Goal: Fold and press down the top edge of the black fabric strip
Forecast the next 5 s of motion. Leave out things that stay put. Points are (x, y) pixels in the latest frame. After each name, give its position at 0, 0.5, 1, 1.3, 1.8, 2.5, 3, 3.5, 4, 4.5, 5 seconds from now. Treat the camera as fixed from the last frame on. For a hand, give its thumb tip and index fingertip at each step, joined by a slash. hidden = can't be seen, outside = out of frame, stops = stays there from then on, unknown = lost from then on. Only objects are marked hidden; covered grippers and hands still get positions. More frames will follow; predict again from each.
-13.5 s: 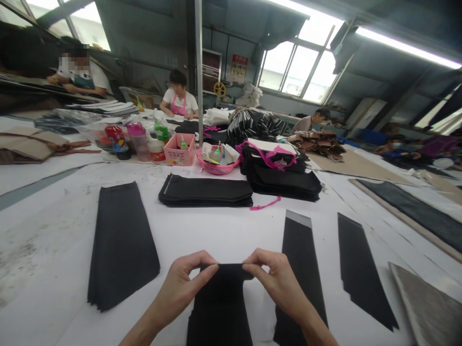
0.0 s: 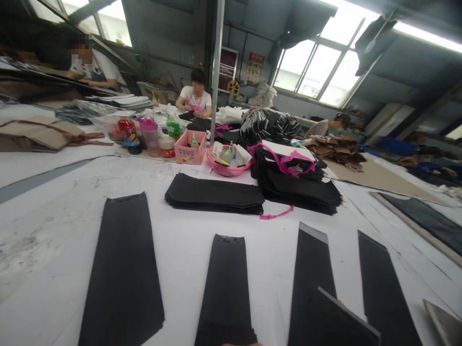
black fabric strip with gray edge: hidden (305, 306) (234, 287) (232, 285) (229, 291) (226, 289) (227, 286) (227, 284) stops

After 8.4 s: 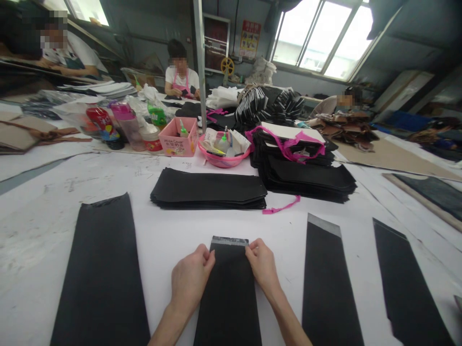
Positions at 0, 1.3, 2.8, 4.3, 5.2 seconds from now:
black fabric strip with gray edge: (229, 296) (228, 304) (226, 315) (227, 298) (227, 300)
left hand: (212, 252)/(206, 263) (211, 253)/(207, 256) (222, 263)/(223, 255) (219, 244)/(227, 236) (220, 248)/(228, 240)
right hand: (249, 247)/(251, 251) (250, 248)/(251, 251) (260, 247)/(261, 252) (234, 245)/(234, 239) (234, 245)/(231, 245)

